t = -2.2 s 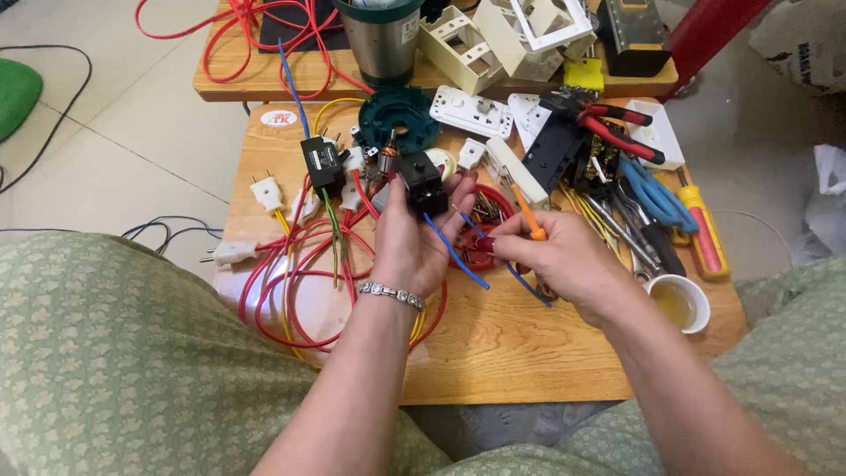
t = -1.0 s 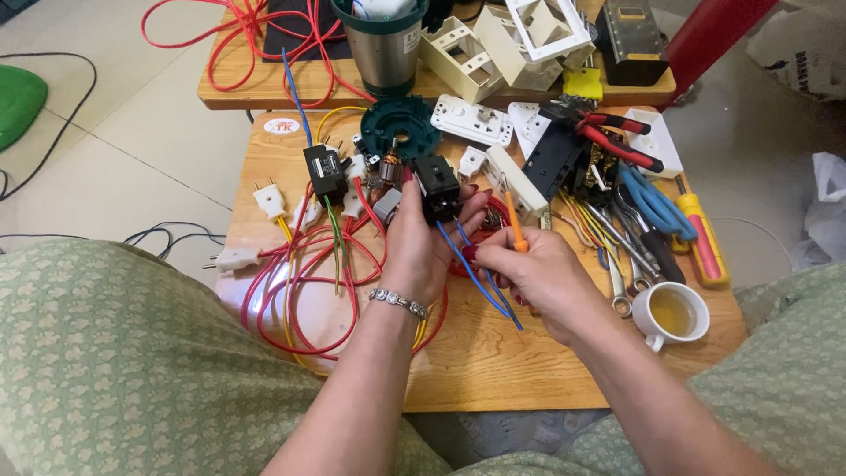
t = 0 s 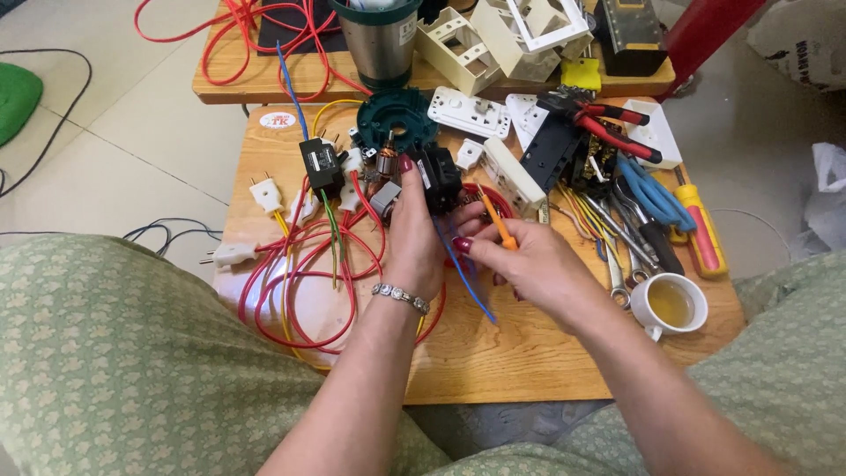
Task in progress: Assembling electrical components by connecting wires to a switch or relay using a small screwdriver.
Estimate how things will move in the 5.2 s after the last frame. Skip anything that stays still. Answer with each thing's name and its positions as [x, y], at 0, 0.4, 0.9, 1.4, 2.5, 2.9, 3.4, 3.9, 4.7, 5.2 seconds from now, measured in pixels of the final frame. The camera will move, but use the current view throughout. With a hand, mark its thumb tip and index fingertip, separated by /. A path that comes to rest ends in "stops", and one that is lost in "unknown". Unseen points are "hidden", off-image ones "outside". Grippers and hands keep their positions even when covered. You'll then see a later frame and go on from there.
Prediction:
black circuit breaker with blue lead: [438, 180] [435, 181] [445, 184] [460, 190] [460, 193] [460, 192] [459, 193] [441, 183] [430, 179] [426, 180]
short blue wire: [469, 268] [443, 281] [441, 285] [432, 291] [428, 294] [428, 294] [428, 295] [423, 291] [448, 284] [466, 271]
left hand: [402, 160]/[445, 180] [398, 162]/[440, 184] [420, 166]/[451, 180] [442, 175]/[462, 189] [437, 180]/[460, 206] [439, 181]/[461, 207] [438, 183]/[460, 204] [425, 167]/[459, 195] [400, 160]/[442, 188] [393, 164]/[438, 174]
right hand: [470, 248]/[477, 253] [528, 254]/[512, 228] [520, 236]/[508, 224] [525, 234]/[510, 235] [526, 247]/[509, 236] [524, 243]/[508, 243] [521, 243]/[501, 242] [520, 259]/[511, 245] [451, 265]/[458, 262] [462, 258]/[461, 257]

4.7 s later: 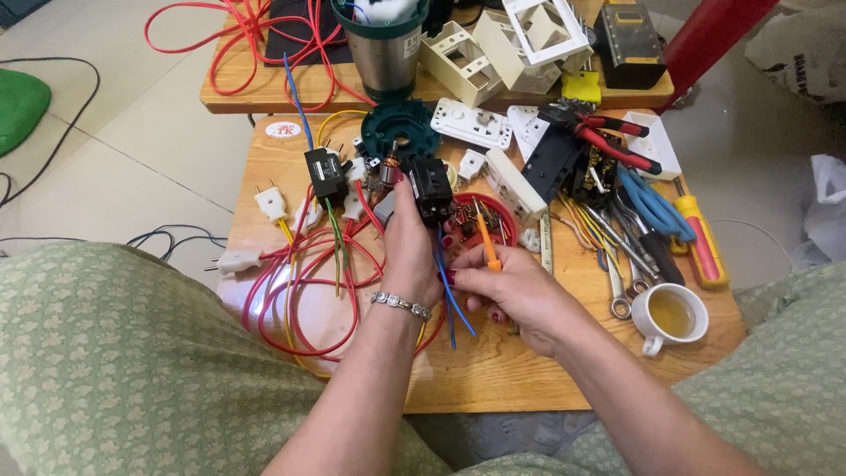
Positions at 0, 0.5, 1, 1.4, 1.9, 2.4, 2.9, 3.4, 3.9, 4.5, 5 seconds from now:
black circuit breaker with blue lead: [431, 189] [426, 190] [420, 190] [427, 191] [438, 191] [440, 188] [445, 185] [448, 185] [447, 187] [442, 191] [451, 202]
small orange screwdriver: [488, 243] [497, 234] [499, 232] [504, 229] [506, 234] [507, 234] [502, 234] [502, 234] [509, 231] [525, 227] [514, 235]
short blue wire: [448, 294] [465, 281] [468, 278] [471, 278] [476, 282] [477, 281] [468, 281] [470, 284] [464, 285] [454, 287] [454, 297]
left hand: [401, 171]/[442, 198] [394, 174]/[438, 184] [394, 176]/[432, 184] [402, 181]/[444, 179] [412, 176]/[452, 186] [409, 171]/[453, 187] [413, 165]/[460, 200] [419, 166]/[462, 203] [417, 167]/[461, 215] [412, 172]/[448, 221] [426, 184]/[446, 234]
right hand: [451, 275]/[458, 272] [461, 268]/[461, 267] [465, 268]/[466, 270] [466, 258]/[465, 262] [469, 261]/[469, 267] [471, 258]/[469, 264] [467, 262]/[466, 266] [466, 263]/[469, 266] [489, 262]/[485, 259] [550, 251]/[540, 241] [534, 242]/[532, 242]

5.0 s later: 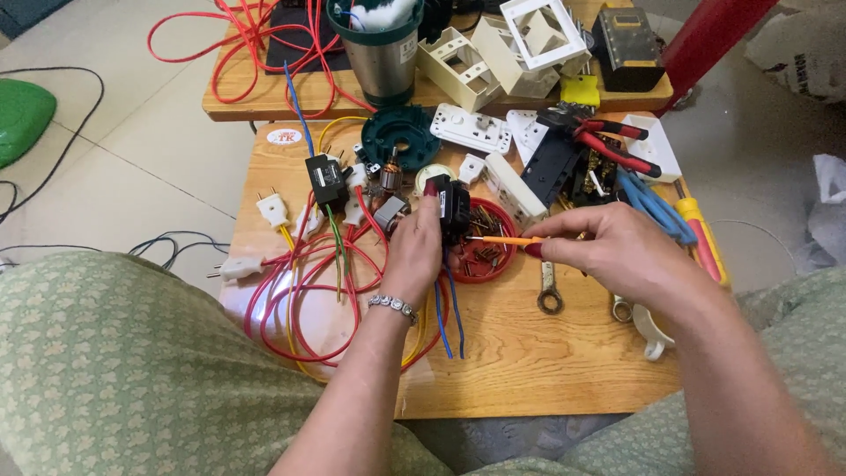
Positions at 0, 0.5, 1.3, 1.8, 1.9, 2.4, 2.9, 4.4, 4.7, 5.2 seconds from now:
black circuit breaker with blue lead: [451, 209] [457, 211] [460, 213] [461, 213] [460, 214] [464, 215] [460, 220] [463, 218] stops
small orange screwdriver: [513, 241] [503, 242] [505, 245] [504, 245] [503, 247] [508, 249] [501, 253] [503, 251] [503, 252] [516, 260]
left hand: [426, 191]/[446, 240] [433, 199]/[457, 250] [433, 202]/[453, 250] [437, 205]/[458, 250] [436, 203]/[454, 249] [444, 204]/[462, 252] [442, 200]/[452, 245] [450, 198]/[455, 242] [452, 191]/[460, 224] [456, 195]/[463, 229]
right hand: [533, 248]/[532, 248] [542, 262]/[529, 246] [541, 264]/[530, 250] [538, 260]/[529, 248] [538, 260]/[528, 248] [537, 244]/[528, 254] [529, 256]/[531, 270] [526, 266]/[519, 263] [534, 254]/[535, 276] [536, 250]/[516, 256]

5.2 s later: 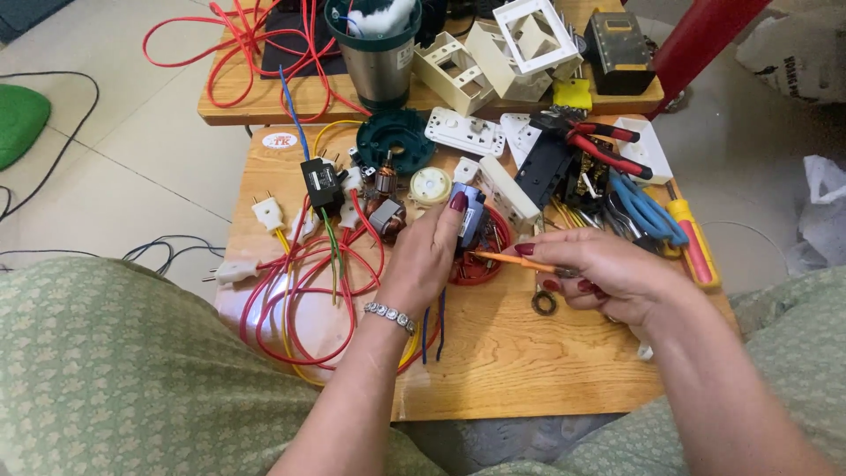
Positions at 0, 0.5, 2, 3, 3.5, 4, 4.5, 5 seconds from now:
black circuit breaker with blue lead: [467, 218] [467, 222] [463, 215] [476, 229] [418, 190] [425, 196] stops
small orange screwdriver: [516, 260] [498, 262] [491, 258] [512, 275] [513, 219] [479, 227] [478, 233] [487, 247]
short blue wire: [443, 311] [436, 317] [433, 314] [429, 329] [464, 276] [477, 275] [486, 273] [488, 270]
left hand: [457, 196]/[463, 230] [454, 195]/[464, 232] [443, 195]/[462, 232] [464, 207]/[468, 244] [391, 173]/[427, 192] [389, 183]/[452, 207] [395, 182]/[450, 201] [390, 183]/[448, 199]
right hand: [535, 250]/[515, 257] [520, 271]/[502, 261] [513, 263]/[496, 259] [525, 262]/[510, 276] [497, 237]/[495, 242] [472, 256]/[468, 261] [460, 253]/[462, 262] [469, 240]/[462, 253]

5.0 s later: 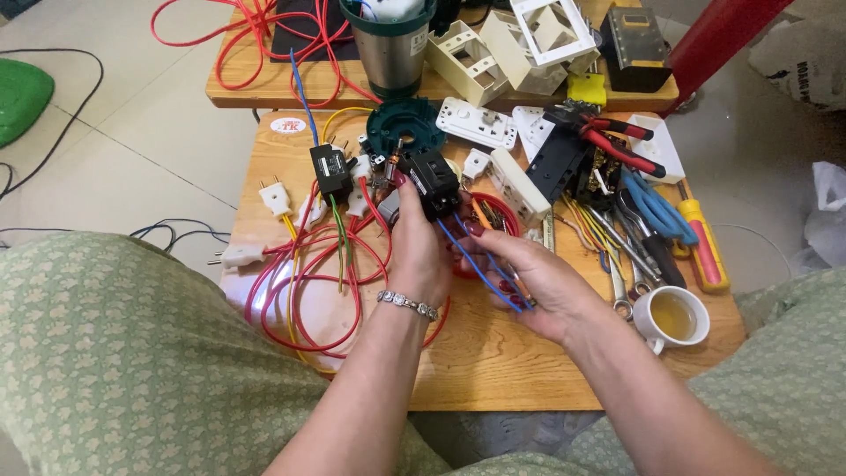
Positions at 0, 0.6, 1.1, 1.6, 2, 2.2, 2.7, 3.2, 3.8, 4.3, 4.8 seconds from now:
black circuit breaker with blue lead: [432, 181] [421, 182] [436, 187] [454, 197] [460, 202] [459, 200] [414, 178] [430, 183] stops
small orange screwdriver: [492, 237] [494, 226] [485, 225] [492, 238] [488, 246] [487, 246] [514, 237] [572, 236] [577, 219] [580, 226] [614, 216]
short blue wire: [492, 260] [457, 273] [455, 283] [439, 294] [416, 313] [416, 313] [436, 270] [446, 279] stops
bunch of short coloured wire pieces: hidden hidden hidden hidden hidden hidden hidden [580, 221] [575, 232] [573, 235] [579, 243]
left hand: [393, 171]/[452, 189] [387, 169]/[434, 193] [404, 170]/[444, 200] [430, 175]/[460, 202] [439, 179]/[454, 214] [438, 179]/[455, 214] [386, 159]/[428, 197] [402, 164]/[443, 202] stops
right hand: [474, 230]/[466, 243] [517, 259]/[497, 225] [526, 246]/[500, 226] [527, 250]/[499, 234] [516, 259]/[492, 246] [509, 257]/[488, 247] [532, 268]/[516, 248] [572, 263]/[600, 250] [575, 247]/[583, 247] [566, 263]/[582, 267] [602, 254]/[603, 253]

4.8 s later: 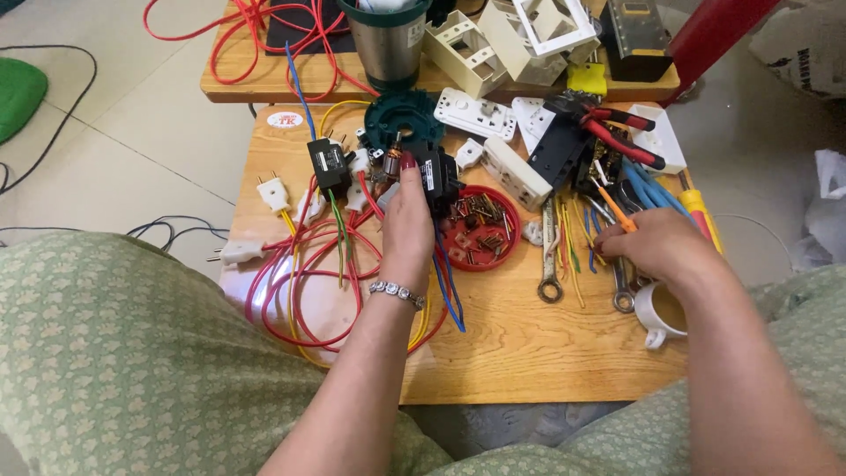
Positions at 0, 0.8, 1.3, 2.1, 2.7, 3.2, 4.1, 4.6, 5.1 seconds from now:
black circuit breaker with blue lead: [435, 178] [438, 181] [439, 180] [440, 181] [439, 181] [439, 179] [437, 169] [420, 148] [435, 167]
small orange screwdriver: [616, 210] [595, 215] [600, 217] [610, 213] [607, 213] [594, 213] [594, 205] [610, 179] [594, 182]
short blue wire: [451, 275] [452, 277] [453, 276] [453, 277] [453, 278] [453, 276] [483, 250] [508, 162] [485, 147]
bunch of short coloured wire pieces: [580, 238] [578, 235] [583, 235] [586, 237] [584, 236] [579, 235] [585, 226] [588, 191] [569, 206]
left hand: [402, 160]/[448, 194] [405, 163]/[448, 194] [405, 164]/[450, 196] [407, 165]/[447, 192] [406, 163]/[447, 193] [406, 162]/[451, 194] [409, 158]/[450, 179] [407, 152]/[431, 153] [395, 145]/[419, 149]
right hand: [604, 249]/[604, 248] [583, 252]/[596, 259] [589, 258]/[608, 264] [601, 251]/[617, 257] [600, 250]/[613, 246] [583, 249]/[595, 262] [587, 240]/[596, 245] [596, 215]/[599, 208] [574, 225]/[576, 213]

